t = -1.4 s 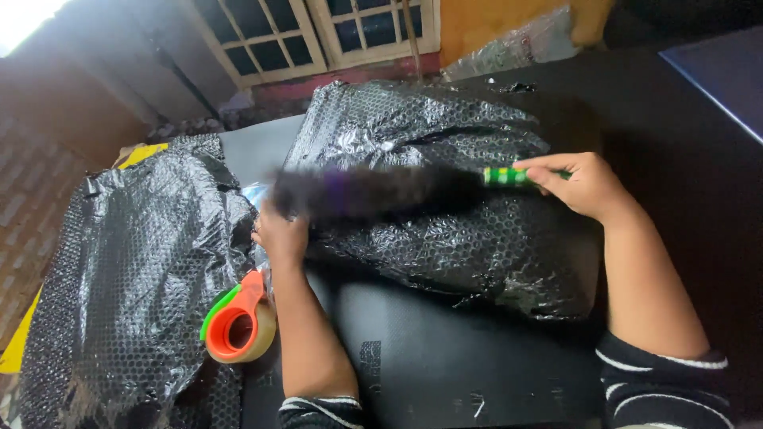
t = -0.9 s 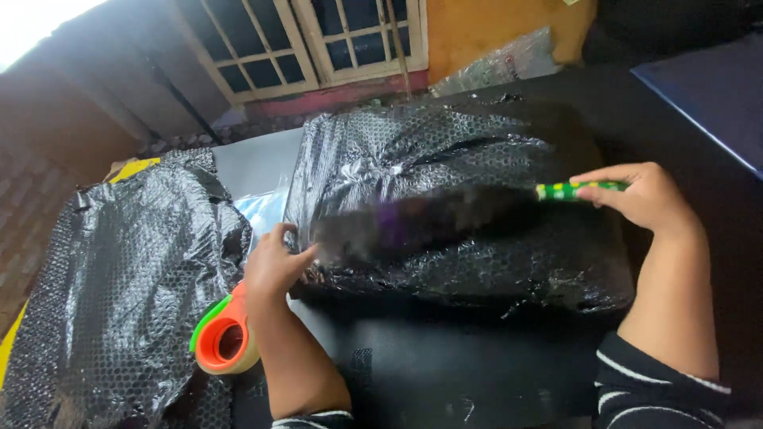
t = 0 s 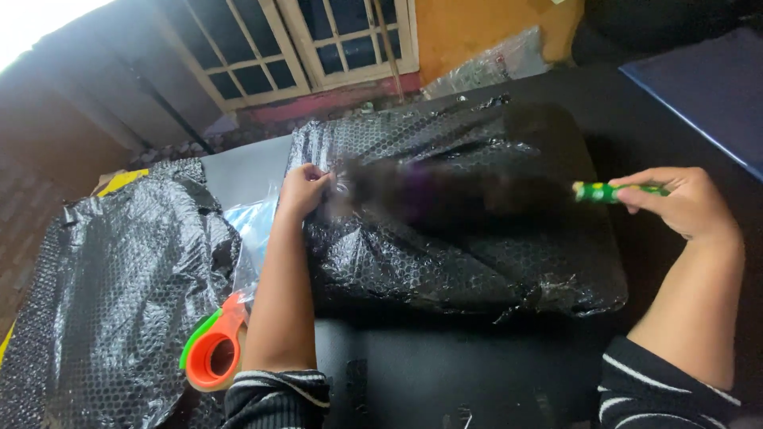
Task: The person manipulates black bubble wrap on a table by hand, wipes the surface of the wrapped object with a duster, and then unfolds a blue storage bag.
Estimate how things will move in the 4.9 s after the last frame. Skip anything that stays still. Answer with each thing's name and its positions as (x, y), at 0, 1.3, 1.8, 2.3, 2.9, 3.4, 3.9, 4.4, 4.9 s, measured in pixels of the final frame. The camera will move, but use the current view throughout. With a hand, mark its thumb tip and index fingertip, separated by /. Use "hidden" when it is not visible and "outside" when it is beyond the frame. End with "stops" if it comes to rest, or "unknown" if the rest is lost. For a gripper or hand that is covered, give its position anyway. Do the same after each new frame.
black bubble-wrapped package: (455, 214) (445, 213) (443, 213) (446, 212) (447, 213) (438, 211) (468, 210) (437, 144) (454, 209)
feather duster with green handle: (495, 194) (520, 158) (559, 153) (531, 174) (540, 161) (641, 145) stops
left hand: (331, 178)/(325, 184) (338, 184)/(328, 190) (335, 183)/(314, 186) (333, 185)/(312, 184) (293, 166)/(303, 176) (260, 225)/(267, 230) (160, 257)/(228, 214) (270, 224)/(271, 208) (293, 242)/(291, 256)
right hand: (617, 195)/(614, 182) (633, 168)/(634, 169) (691, 180)/(688, 192) (661, 184)/(659, 184) (670, 186)/(665, 185) (639, 188)/(642, 176) (675, 186)/(661, 166) (629, 178)/(627, 176) (614, 184)/(620, 205)

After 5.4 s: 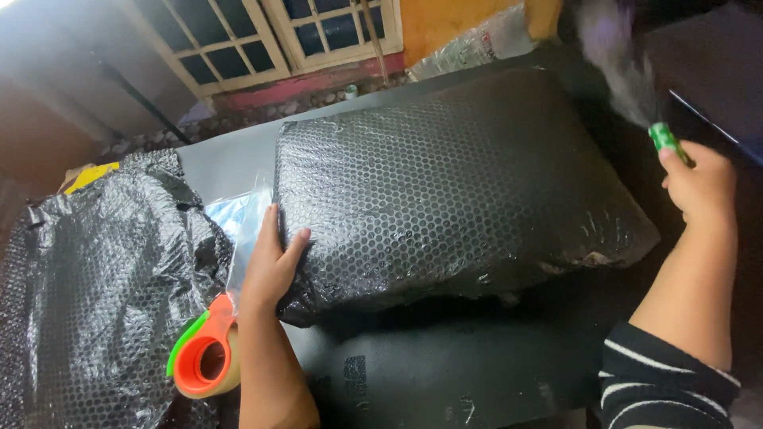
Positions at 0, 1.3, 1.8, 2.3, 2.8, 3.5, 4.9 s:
feather duster with green handle: (638, 95) (432, 139) (464, 125) (516, 138) (492, 189) (508, 162) (579, 114)
left hand: (306, 231)/(274, 205) (278, 228)/(274, 208) stops
right hand: (667, 152)/(665, 147) (536, 163)/(542, 149) (547, 157)/(554, 142) (620, 159)/(622, 150) (608, 184)/(607, 169) (623, 175)/(622, 160) (670, 164)/(668, 158)

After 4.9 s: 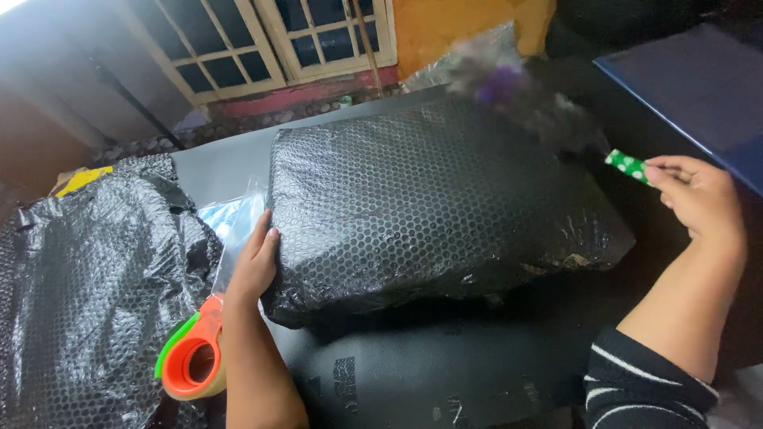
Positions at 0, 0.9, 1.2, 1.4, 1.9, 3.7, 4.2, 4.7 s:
feather duster with green handle: (560, 123) (513, 161) (528, 135) (538, 128) (581, 110) (588, 144) stops
blue storage bag: (697, 89) (697, 89) (697, 89) (697, 89) (697, 89) (697, 89) (697, 89) (610, 151)
left hand: (273, 230)/(269, 211) (273, 230)/(269, 211) (272, 230)/(268, 211) (272, 230)/(269, 210) (273, 230)/(269, 210) (557, 279)/(575, 258) (410, 286)/(409, 267) (414, 267)/(407, 237)
right hand: (648, 172)/(647, 166) (624, 190)/(619, 176) (630, 172)/(626, 165) (632, 170)/(629, 163) (654, 164)/(653, 161) unknown

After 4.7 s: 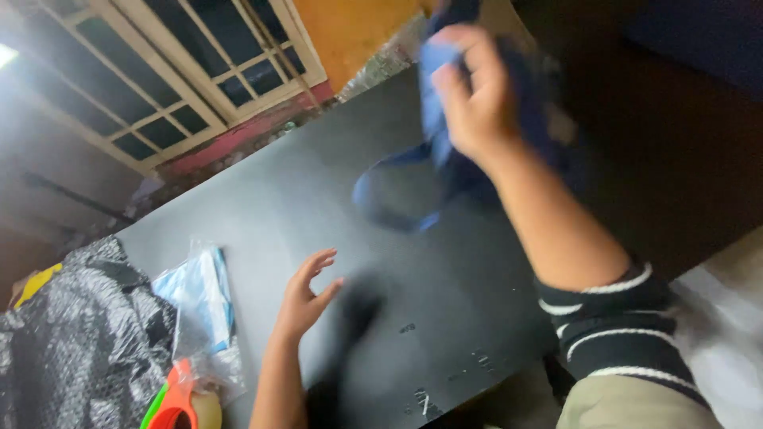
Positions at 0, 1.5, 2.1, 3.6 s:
blue storage bag: (507, 119) (308, 213) (340, 201) (376, 202)
left hand: (342, 284)/(330, 257) (246, 278)/(235, 261) (250, 310)/(250, 274) (299, 282)/(305, 255)
right hand: (448, 74)/(441, 46) (365, 216)/(356, 213) (433, 211)/(437, 172) (310, 286)/(304, 282)

